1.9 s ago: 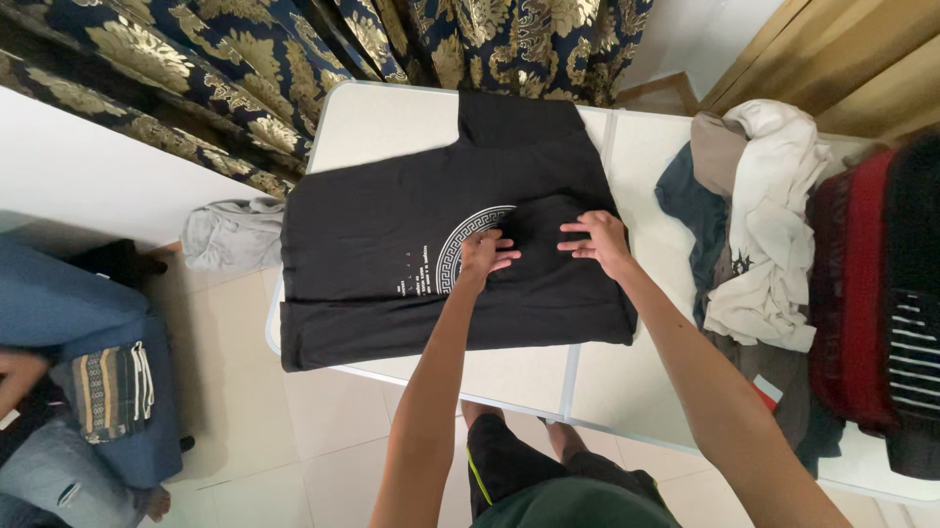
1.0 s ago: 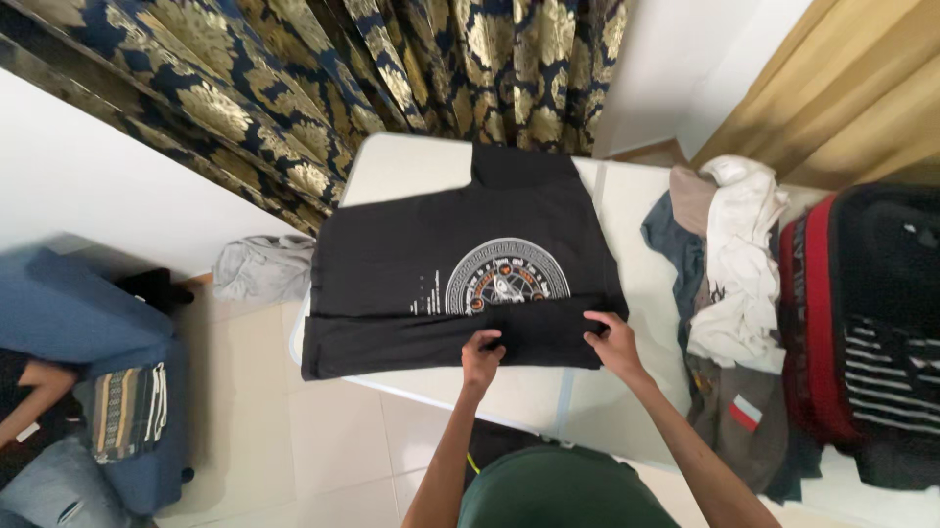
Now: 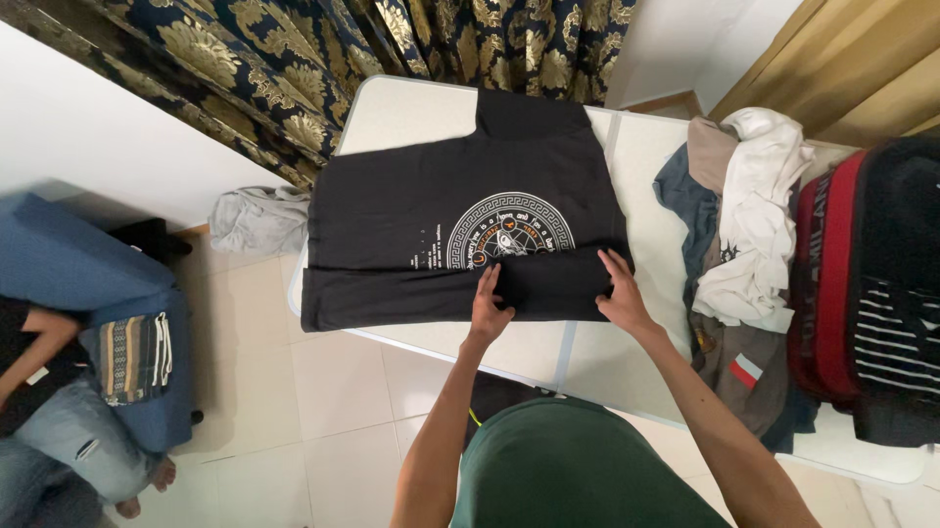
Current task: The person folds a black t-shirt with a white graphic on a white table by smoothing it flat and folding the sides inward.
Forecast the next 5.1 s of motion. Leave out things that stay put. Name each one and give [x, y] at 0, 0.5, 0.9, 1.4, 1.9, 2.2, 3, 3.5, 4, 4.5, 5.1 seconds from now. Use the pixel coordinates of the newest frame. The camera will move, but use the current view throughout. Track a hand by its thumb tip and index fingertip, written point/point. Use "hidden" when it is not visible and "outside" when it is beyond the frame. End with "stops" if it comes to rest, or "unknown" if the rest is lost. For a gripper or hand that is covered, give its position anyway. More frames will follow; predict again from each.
black t-shirt with white graphic: [468, 224] [476, 220] [472, 222] [500, 225] [499, 233] [501, 231] stops
left hand: [511, 309]/[498, 264] [433, 303]/[402, 277] [438, 303]/[400, 280] [415, 310]/[386, 292] [418, 320]/[390, 295] [430, 310]/[403, 287] [422, 308]/[369, 299] [483, 253]/[466, 224] [377, 244]/[364, 226] [357, 207]/[339, 197] [349, 172]/[333, 180]
right hand: [602, 299]/[599, 253] [566, 306]/[575, 275] [562, 296]/[567, 262] [594, 307]/[600, 272] [590, 309]/[599, 278] [578, 309]/[588, 275] [576, 313]/[606, 274] [530, 245]/[539, 210] [614, 199]/[613, 188] [614, 151]/[616, 147] [610, 113]/[635, 100]

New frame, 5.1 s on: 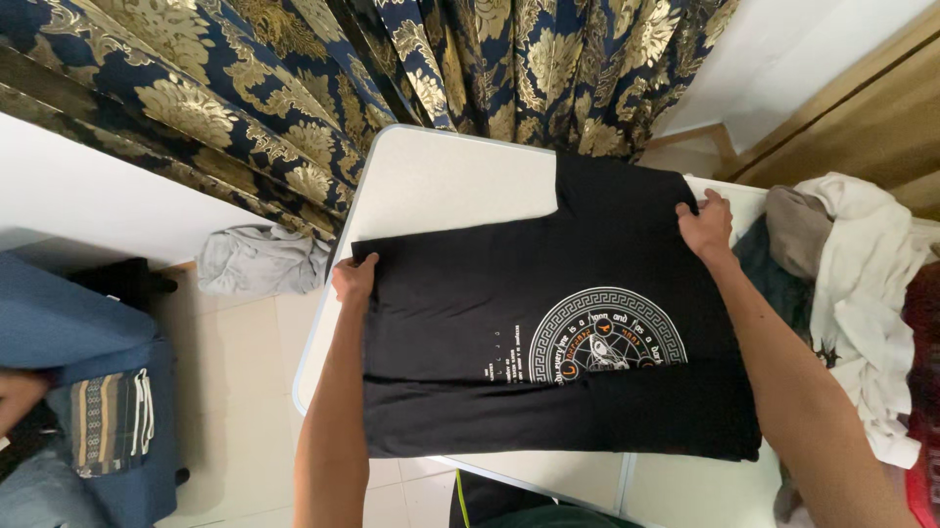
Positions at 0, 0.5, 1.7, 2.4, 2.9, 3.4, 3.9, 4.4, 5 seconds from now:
black t-shirt with white graphic: [552, 318] [562, 317] [551, 366] [549, 368] [552, 370] [552, 376] [555, 391] [558, 381] [552, 381]
left hand: [376, 257]/[356, 261] [366, 240]/[367, 241] [367, 348]/[354, 345] [366, 368]/[363, 359] [396, 390]/[383, 373] [525, 427]/[503, 390] [580, 419]/[568, 388] [621, 422]/[627, 396] [521, 388]/[510, 355]
right hand: [680, 205]/[708, 190] [697, 173]/[697, 175] [708, 322]/[712, 313] [710, 332]/[707, 326] [718, 329]/[720, 324] [714, 302]/[717, 302] [694, 386]/[681, 375] [733, 424]/[721, 415] [720, 336]/[730, 317]

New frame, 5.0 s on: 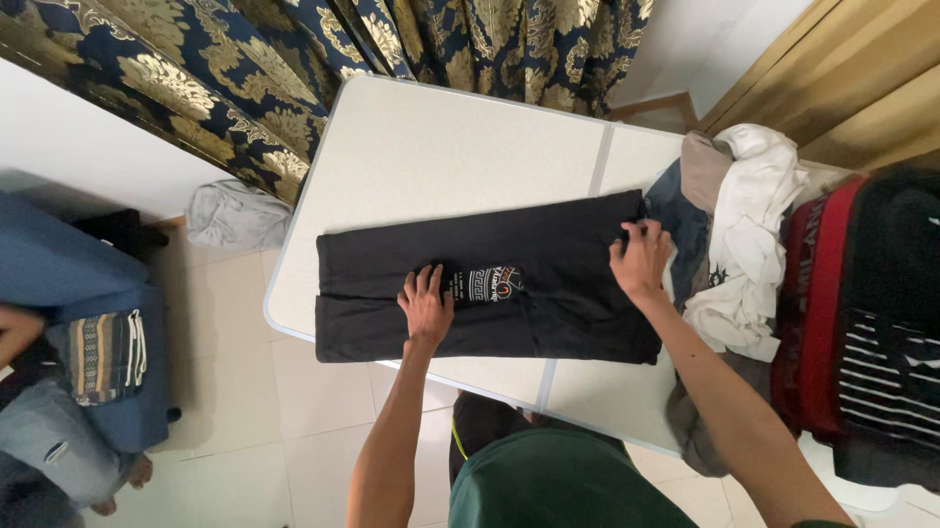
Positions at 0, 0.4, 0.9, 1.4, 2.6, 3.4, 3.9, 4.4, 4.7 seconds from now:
black t-shirt with white graphic: [486, 286] [486, 286] [486, 286] [486, 286] [486, 286] [486, 286] [476, 301] [473, 308] [475, 311]
left hand: [447, 295]/[438, 266] [438, 286]/[421, 257] [431, 274]/[410, 244] [374, 263]/[341, 245] [375, 259]/[330, 249] [532, 352]/[535, 323] [528, 346]/[532, 320] [531, 351]/[533, 338] [531, 348]/[529, 339]
right hand: [616, 240]/[624, 223] [564, 247]/[577, 214] [565, 244]/[577, 206] [560, 245]/[575, 209] [573, 239]/[587, 206] [569, 344]/[571, 330] [574, 358]/[576, 344] [580, 347]/[580, 337] [590, 348]/[590, 338]

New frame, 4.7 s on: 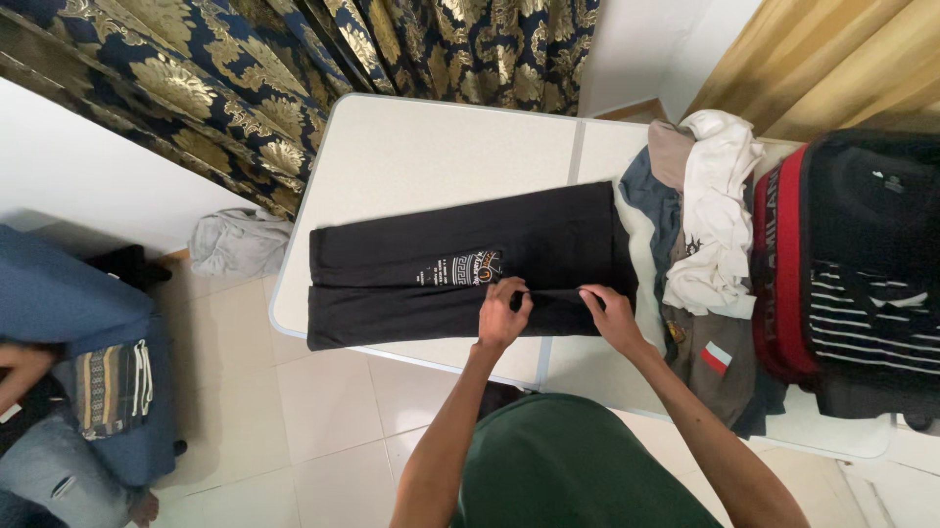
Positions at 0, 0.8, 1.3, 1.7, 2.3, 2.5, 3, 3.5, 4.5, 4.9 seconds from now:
left hand: [527, 295]/[524, 287] [520, 288]/[517, 282] [507, 241]/[494, 229] [510, 247]/[517, 226] [506, 241]/[513, 207] [505, 244]/[512, 208] [508, 244]/[511, 206] [525, 275]/[526, 247] [399, 323]/[378, 303] [357, 326]/[339, 319]
right hand: [582, 293]/[582, 286] [581, 304]/[586, 289] [590, 219]/[596, 213] [593, 231]/[586, 211] [605, 239]/[601, 194] [604, 240]/[600, 193] [598, 238]/[603, 194] [539, 262]/[541, 239] [589, 277]/[600, 247] [590, 277]/[604, 248]

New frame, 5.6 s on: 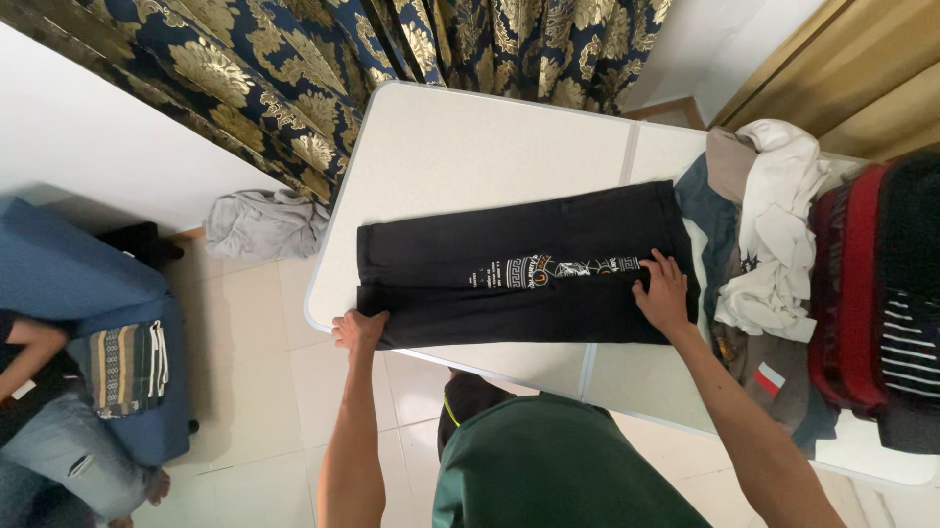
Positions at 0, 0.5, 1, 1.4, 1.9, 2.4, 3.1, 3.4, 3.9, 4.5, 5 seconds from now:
black t-shirt with white graphic: [524, 271] [524, 275] [519, 271] [519, 272] [518, 270] [512, 270] [501, 263] [528, 259] [552, 253] stops
left hand: [387, 317]/[358, 321] [373, 304]/[369, 315] [373, 292]/[364, 258] [362, 306]/[369, 266] [367, 293]/[374, 261] [357, 290]/[358, 255] [382, 260]/[380, 198] [485, 252]/[479, 187] [586, 254]/[587, 198] [599, 258]/[599, 209] [638, 289]/[637, 230]
right hand: [636, 283]/[644, 260] [633, 285]/[642, 261] [631, 284]/[639, 260] [631, 285]/[639, 261] [631, 282]/[639, 255] [619, 282]/[624, 242] [572, 287]/[575, 244] [579, 284]/[590, 241] [633, 284]/[647, 253] [628, 291]/[642, 256] [631, 293]/[640, 262]

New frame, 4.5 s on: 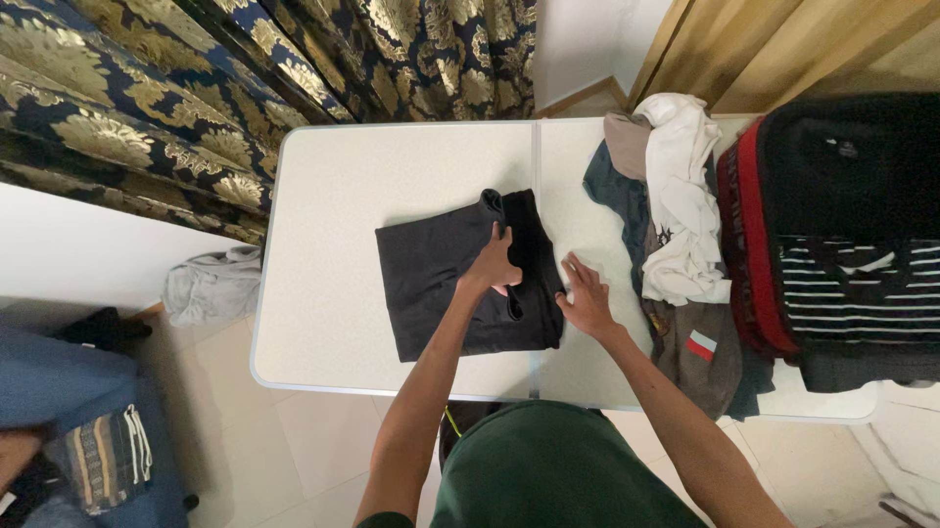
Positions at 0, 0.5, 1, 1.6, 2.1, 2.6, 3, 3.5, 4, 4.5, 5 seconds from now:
black t-shirt with white graphic: [468, 279] [474, 282] [474, 277] [476, 277] [481, 269] [480, 265] [477, 268] [482, 258] [475, 257] [504, 236] [495, 245]
left hand: [510, 279]/[506, 229] [559, 299]/[548, 240] [435, 350]/[419, 328] [399, 273]/[400, 259] [398, 239]/[397, 231] [407, 235]/[392, 219] [452, 268]/[433, 239] [453, 238]/[427, 206] [470, 216]/[439, 172] [492, 279]/[482, 239] [456, 267]/[447, 237]
right hand: [559, 299]/[565, 262] [562, 300]/[564, 268] [543, 318]/[553, 283] [546, 230]/[544, 222] [526, 200]/[530, 193] [522, 199]/[522, 182] [481, 258]/[475, 224] [498, 243]/[507, 206] [507, 249]/[518, 217] [547, 252]/[568, 225] [580, 277]/[570, 259]

